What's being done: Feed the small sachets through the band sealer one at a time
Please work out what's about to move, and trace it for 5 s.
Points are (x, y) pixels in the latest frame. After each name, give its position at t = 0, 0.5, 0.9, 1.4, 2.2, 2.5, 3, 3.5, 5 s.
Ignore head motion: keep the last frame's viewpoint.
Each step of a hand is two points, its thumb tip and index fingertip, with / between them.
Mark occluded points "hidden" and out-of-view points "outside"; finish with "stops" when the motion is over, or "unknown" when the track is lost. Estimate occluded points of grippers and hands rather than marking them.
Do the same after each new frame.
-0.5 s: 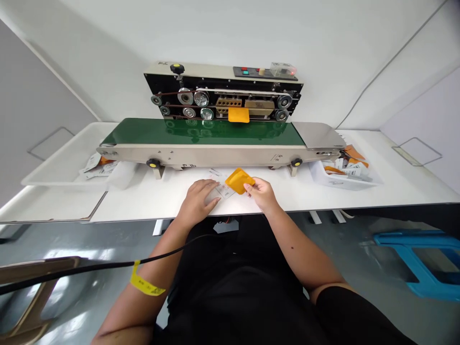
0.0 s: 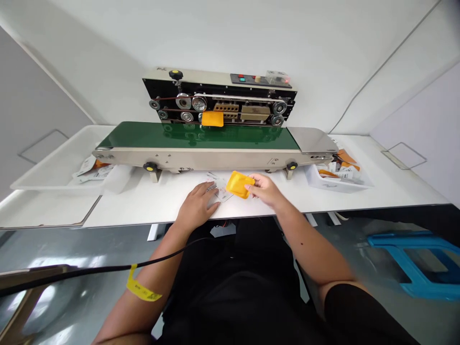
orange sachet: (240, 184) (290, 118) (267, 120) (267, 120) (267, 120) (267, 120) (267, 120) (267, 120) hidden
white printed sachet: (222, 192) (222, 192) (222, 192) (227, 204) (252, 190) (294, 140) (286, 121) (262, 121) (262, 121)
left hand: (217, 202)/(218, 191) (217, 202)/(218, 191) (218, 203)/(218, 189) (220, 205)/(218, 186) (220, 207)/(225, 196) (220, 207)/(225, 196) (219, 207)/(224, 196) (218, 207)/(224, 197) (208, 201)/(210, 201)
right hand: (246, 183)/(249, 179) (291, 121)/(295, 119) (282, 130)/(283, 126) (225, 224)/(220, 202) (255, 191)/(257, 187) (297, 149)/(297, 147) (291, 125)/(286, 125) (254, 166)/(253, 151) (229, 209)/(221, 199)

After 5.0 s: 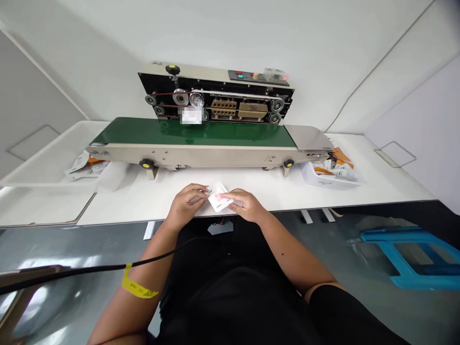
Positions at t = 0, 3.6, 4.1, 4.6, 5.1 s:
white printed sachet: (220, 197) (155, 106) (155, 106) hidden hidden
bunch of white and orange sachets: hidden (349, 138) (380, 132) (274, 180) (223, 190)
left hand: (205, 198)/(208, 198) (207, 192)/(208, 193) (207, 193)/(209, 193) (207, 192)/(209, 194) (220, 209)/(216, 183)
right hand: (226, 206)/(218, 196) (349, 141)/(354, 138) (374, 136)/(383, 128) (269, 188)/(260, 181) (222, 206)/(214, 186)

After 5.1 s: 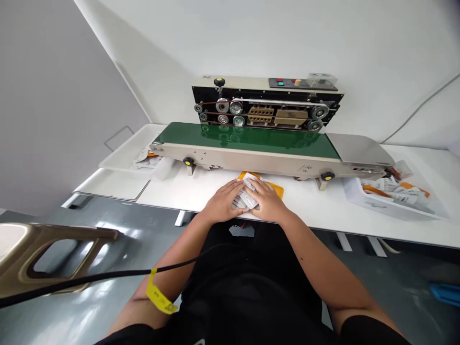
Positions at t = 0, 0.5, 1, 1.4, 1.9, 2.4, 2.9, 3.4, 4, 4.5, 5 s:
white printed sachet: hidden (246, 188) (244, 193) (240, 186) (251, 185) (260, 180) (343, 116) (311, 124) stops
white printed sachet: hidden hidden hidden hidden hidden (262, 207) (262, 207) (262, 207) (265, 204) (300, 181) (301, 186)
left hand: (247, 210)/(245, 184) (240, 199)/(246, 190) (237, 197)/(244, 190) (230, 193)/(237, 183) (239, 201)/(241, 182) (243, 202)/(242, 186) (244, 204)/(245, 191) stops
right hand: (248, 207)/(242, 187) (251, 202)/(242, 188) (253, 200)/(245, 186) (250, 203)/(246, 184) (251, 199)/(250, 184) (261, 192)/(258, 181) (344, 126)/(360, 114) unknown

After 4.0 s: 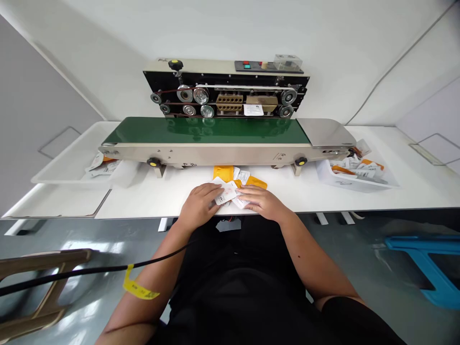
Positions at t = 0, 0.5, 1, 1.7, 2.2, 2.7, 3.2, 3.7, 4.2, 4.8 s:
white printed sachet: (241, 201) (274, 173) (274, 178) (294, 114) (299, 108) (280, 111) stops
white printed sachet: hidden hidden hidden hidden hidden hidden (197, 179) (218, 205) (291, 124) (281, 112)
left hand: (221, 203)/(225, 191) (219, 202)/(224, 190) (219, 203)/(224, 190) (218, 203)/(223, 190) (218, 202)/(223, 190) (218, 202)/(223, 189) (193, 185)/(194, 185) (207, 200)/(210, 196) (210, 200)/(213, 186) (212, 200)/(215, 187)
right hand: (244, 207)/(235, 198) (277, 176)/(278, 175) (273, 178)/(275, 177) (304, 113)/(303, 110) (302, 108)/(304, 104) unknown

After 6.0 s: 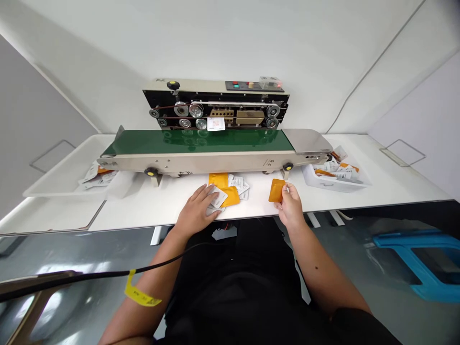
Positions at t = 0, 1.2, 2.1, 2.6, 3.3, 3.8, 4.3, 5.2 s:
white printed sachet: (217, 196) (216, 204) (207, 200) (269, 135) (261, 125) stops
orange sachet: (277, 191) (258, 123) (258, 123) (258, 123) (258, 123) (258, 123) (258, 123) hidden
orange sachet: (231, 196) (229, 199) (229, 199) (227, 198) (227, 198) (228, 201) (238, 192) (274, 124)
left hand: (219, 210)/(219, 195) (217, 210)/(221, 195) (198, 201)/(198, 206) (202, 202)/(203, 193) (212, 205)/(209, 187) (220, 208)/(213, 186) (217, 206)/(214, 188) (218, 207)/(215, 190)
right hand: (283, 185)/(283, 187) (230, 208)/(225, 190) (221, 204)/(220, 185) (273, 141)/(274, 130) (263, 147)/(260, 140) (224, 210)/(221, 187) (238, 193)/(237, 187) (286, 122)/(286, 122)

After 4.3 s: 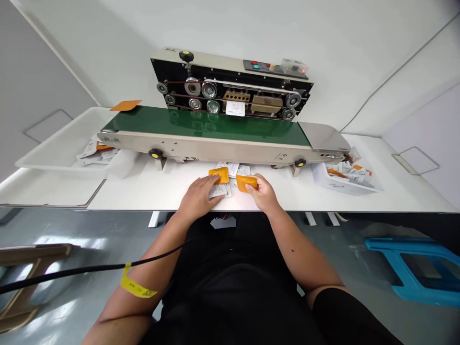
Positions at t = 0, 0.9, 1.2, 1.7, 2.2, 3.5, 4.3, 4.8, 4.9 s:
orange sachet: (247, 183) (292, 114) (277, 113) (277, 113) (277, 113) (277, 113) (277, 113) hidden hidden
orange sachet: (219, 175) (219, 175) (219, 175) (223, 182) (297, 126) (181, 99) stops
white printed sachet: (220, 191) (220, 191) (220, 191) (220, 191) (220, 191) (225, 192) (279, 140) (303, 113) (297, 112)
left hand: (222, 196)/(220, 177) (223, 197)/(221, 179) (225, 197)/(222, 178) (222, 197)/(224, 179) (216, 199)/(223, 189) (219, 203)/(224, 183) (222, 201)/(224, 181) (221, 202)/(225, 184) (221, 202)/(225, 185)
right hand: (246, 184)/(245, 178) (305, 113)/(306, 113) (251, 172)/(244, 169) (231, 187)/(222, 180) (310, 132)/(303, 137) (230, 194)/(227, 187) (285, 151)/(288, 143) (307, 114)/(312, 113) (300, 113)/(305, 113)

